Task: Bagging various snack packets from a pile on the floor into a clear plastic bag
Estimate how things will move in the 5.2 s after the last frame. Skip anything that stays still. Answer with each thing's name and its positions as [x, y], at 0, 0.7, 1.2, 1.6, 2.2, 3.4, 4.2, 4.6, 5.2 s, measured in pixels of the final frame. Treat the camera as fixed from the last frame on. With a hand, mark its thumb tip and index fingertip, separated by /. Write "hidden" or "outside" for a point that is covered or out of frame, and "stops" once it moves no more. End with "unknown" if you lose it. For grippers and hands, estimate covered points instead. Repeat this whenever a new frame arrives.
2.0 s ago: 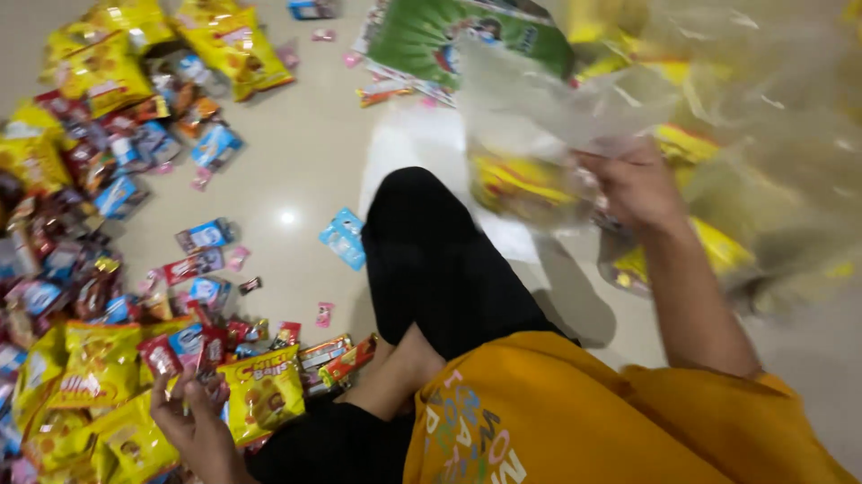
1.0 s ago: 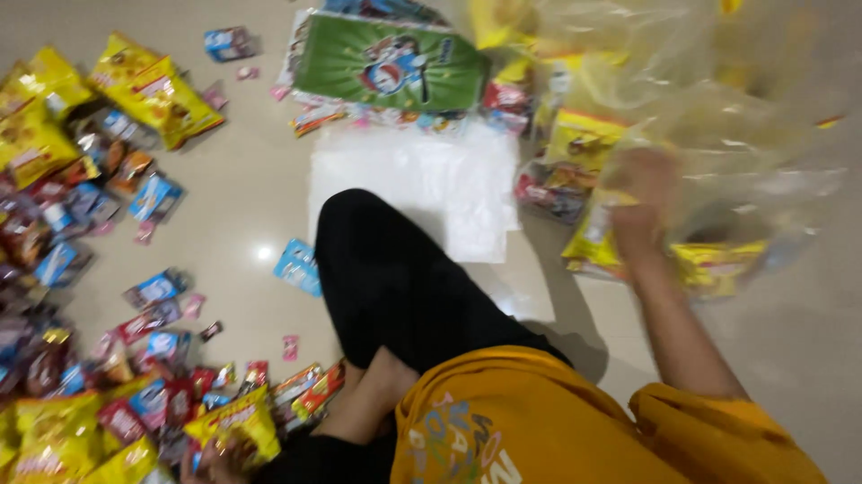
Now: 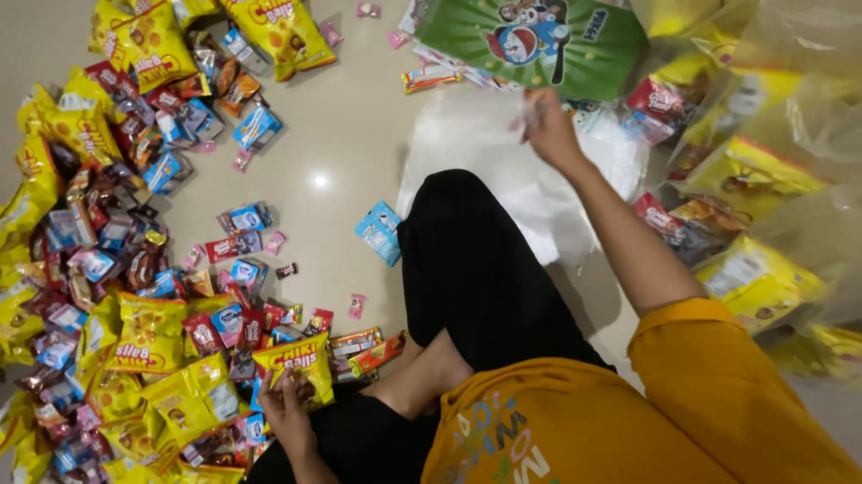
clear plastic bag: [519, 141] [256, 237] [246, 366] [256, 370] [253, 361] [172, 364] [163, 347] [213, 354] [244, 316]
small blue milk carton: [244, 276] [244, 276] [244, 276] [244, 276] [244, 276] [244, 276] [223, 278] [243, 378] [253, 344]
left hand: [284, 379]/[271, 372] [271, 372]/[230, 338] [192, 414]/[178, 416] [202, 402]/[193, 402] [199, 400]/[203, 393] [224, 396]/[213, 386] [243, 379]/[205, 364] [294, 378]/[255, 354] [291, 352]/[255, 323]
right hand: [527, 114]/[530, 109] [264, 185]/[261, 187] [260, 327]/[238, 311] [280, 298]/[246, 292] [269, 333]/[259, 317] [261, 250]/[256, 248] [261, 265]/[246, 238] [292, 362]/[263, 347] [265, 321]/[245, 308]

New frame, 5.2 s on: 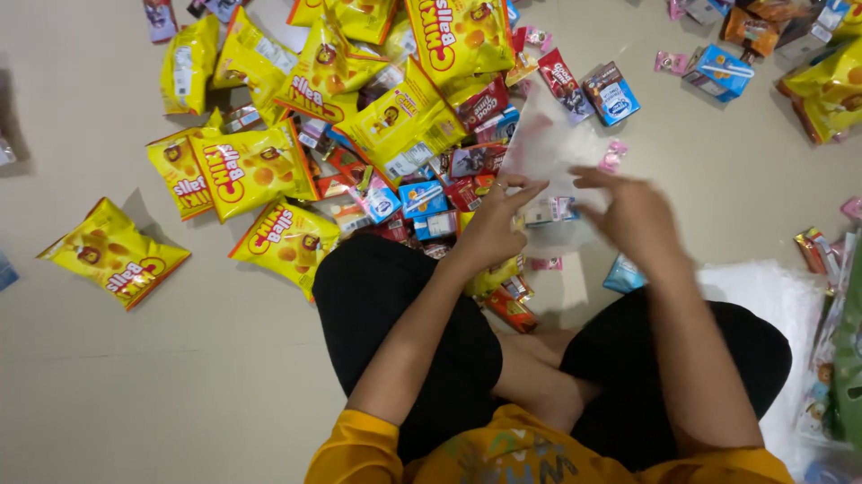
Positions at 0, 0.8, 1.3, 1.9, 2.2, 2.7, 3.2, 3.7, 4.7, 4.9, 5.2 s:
clear plastic bag: [552, 168] [567, 187] [557, 189] [554, 171] [554, 172] [550, 185] [544, 176] [541, 177] [550, 192] [556, 193] [557, 193]
small blue milk carton: [552, 210] [558, 201] [541, 214] [544, 186] [544, 185] [548, 198] [539, 179] [536, 176] [546, 200] [543, 193] [548, 193]
red Good Time cookie packet: [564, 85] [564, 85] [564, 85] [564, 85] [564, 85] [564, 85] [554, 81] [619, 107] [556, 216] [542, 210] [545, 209]
left hand: [518, 234]/[546, 184] [523, 238]/[553, 184] [520, 236]/[535, 175] [503, 220]/[508, 152] [503, 225]/[514, 158] [513, 229]/[538, 165] [515, 223]/[542, 163] [513, 227]/[544, 159] [499, 230]/[535, 171] [498, 230]/[534, 171] [451, 169]/[453, 142]
right hand: [571, 207]/[572, 172] [636, 196]/[645, 197] [645, 244]/[629, 224] [570, 180]/[565, 165] [583, 174]/[580, 168] [575, 213]/[571, 197] [565, 110]/[568, 87] [614, 119]/[620, 111] [595, 244]/[598, 194] [604, 239]/[606, 191] [602, 239]/[606, 191]

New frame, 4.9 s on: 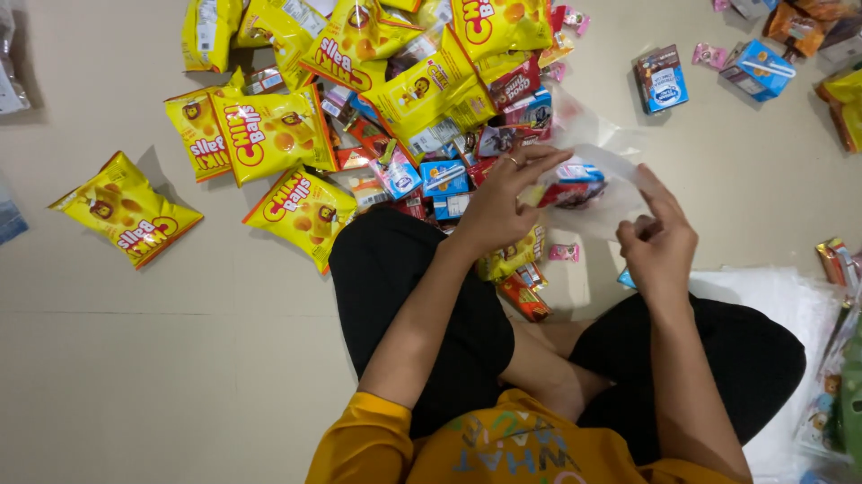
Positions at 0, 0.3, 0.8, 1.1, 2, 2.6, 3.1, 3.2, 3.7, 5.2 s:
clear plastic bag: [587, 175] [586, 176] [589, 175] [598, 184] [604, 186] [618, 190] [606, 189] [606, 191] [610, 188] [616, 191]
small blue milk carton: [578, 172] [580, 173] [585, 175] [597, 182] [600, 181] [605, 185] [601, 186] [601, 186] [603, 185] [627, 184]
red Good Time cookie packet: [571, 192] [573, 192] [576, 191] [585, 193] [592, 195] [604, 197] [581, 193] [580, 192] [581, 192] [607, 190]
orange-red wafer bar: hidden hidden [516, 129] [516, 129] [519, 136] [613, 204] [599, 210] [598, 208] [601, 210] hidden
brown snack packet: hidden hidden hidden hidden hidden hidden hidden hidden [463, 231] [621, 208]
left hand: [524, 209]/[570, 149] [479, 145]/[483, 116] [502, 174]/[511, 178] [458, 171]/[484, 134] [509, 171]/[520, 154] [572, 201]/[587, 188] [420, 157]/[409, 128] [383, 161]/[370, 140] [449, 226]/[453, 227] [464, 155]/[477, 135]
right hand: [631, 227]/[638, 177] [629, 226]/[638, 178] [629, 234]/[641, 185] [642, 240]/[652, 186] [643, 242]/[654, 192] [645, 243]/[662, 191] [645, 244]/[666, 192] [645, 245]/[666, 192] [645, 242]/[667, 190] [645, 258]/[665, 198]

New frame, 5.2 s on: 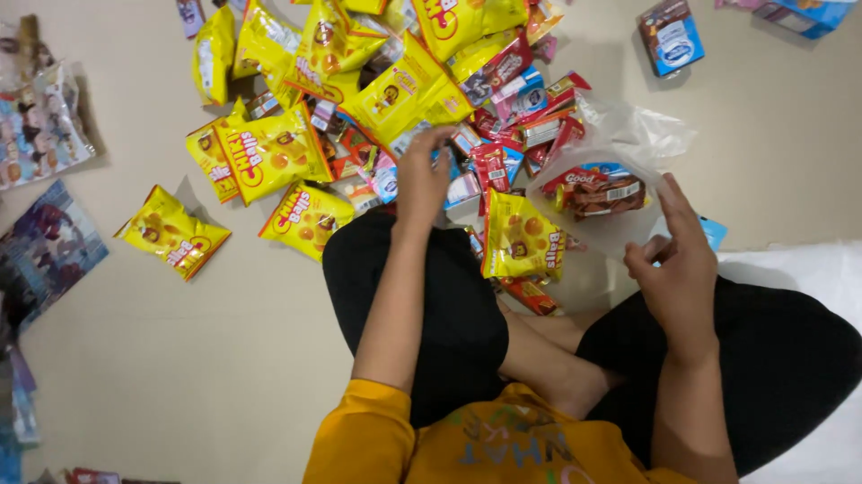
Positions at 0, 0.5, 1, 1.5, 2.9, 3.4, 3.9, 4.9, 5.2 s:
clear plastic bag: [609, 175] [612, 171] [624, 172] [620, 174] outside outside hidden hidden hidden
yellow Chiki Balls packet: [407, 97] [421, 84] [419, 126] [601, 203] outside outside hidden hidden hidden
yellow Chiki Balls packet: [523, 237] [523, 237] [523, 237] [523, 237] [523, 237] [523, 237] [512, 202] [623, 94] [623, 94]
left hand: [446, 153]/[456, 131] [414, 116]/[371, 59] [436, 177]/[406, 156] [586, 237]/[582, 194] unknown
right hand: [637, 249]/[653, 182] [636, 250]/[663, 180] [637, 239]/[667, 176] [642, 248]/[677, 188] outside outside outside [726, 380]/[728, 385] [730, 363]/[726, 373]

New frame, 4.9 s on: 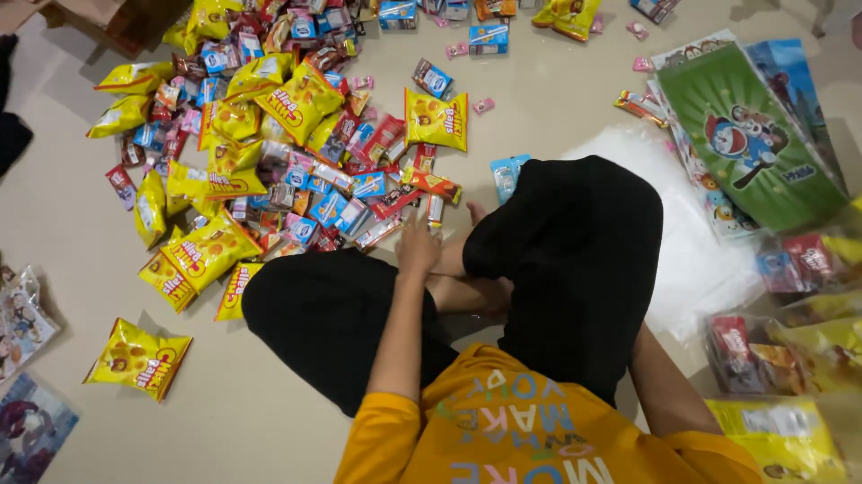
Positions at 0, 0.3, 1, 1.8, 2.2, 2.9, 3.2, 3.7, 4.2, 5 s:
clear plastic bag: hidden hidden [645, 66] [410, 192] [442, 238] [378, 200] [387, 176] [417, 131] [272, 73] [254, 101]
left hand: [439, 237]/[427, 213] [449, 231]/[441, 212] [429, 211]/[432, 193] [384, 199]/[371, 181] [385, 216]/[384, 188] [364, 211]/[353, 165] [402, 206]/[349, 138] [416, 181]/[394, 137] [279, 147]/[276, 117] [271, 157]/[258, 140]
right hand: [625, 265]/[630, 268] [630, 259]/[634, 268] [600, 95]/[602, 92] [448, 174]/[435, 126] [433, 189]/[424, 163] [368, 199]/[356, 180] [390, 154]/[396, 145] [460, 109]/[453, 105] [328, 115]/[310, 58] [362, 160]/[345, 121]

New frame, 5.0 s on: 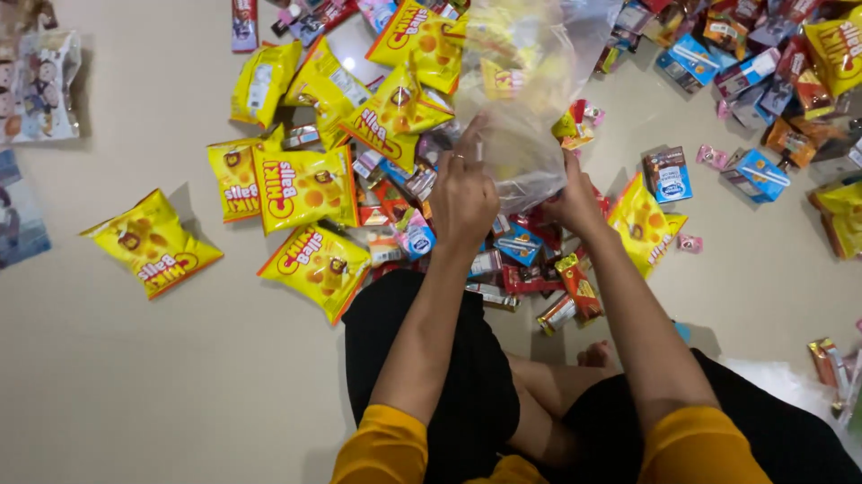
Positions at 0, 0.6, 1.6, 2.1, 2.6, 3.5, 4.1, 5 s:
clear plastic bag: [525, 101] [533, 129] [563, 205] [569, 205] [570, 214] [565, 211] [564, 217] [557, 220]
small pink and blue milk carton: hidden [640, 214] [540, 217] [544, 214] [546, 221] [535, 218] stops
long red snack packet: hidden [588, 280] [588, 280] [597, 259] [726, 234] hidden hidden hidden
small orange snack bar: hidden hidden hidden hidden [617, 264] [638, 236] [541, 230] [525, 221]
left hand: [485, 178]/[487, 148] [490, 208]/[505, 164] [505, 218]/[544, 166] [505, 219]/[548, 168] [513, 220]/[552, 170] [518, 226]/[552, 167] [526, 220]/[556, 171] [513, 201]/[527, 185]
right hand: [540, 208]/[559, 152] [616, 231]/[650, 212] [659, 157]/[637, 156] [592, 236]/[616, 208] [664, 210]/[676, 202] [631, 240]/[630, 245] [573, 225]/[589, 203] [604, 254]/[588, 252]

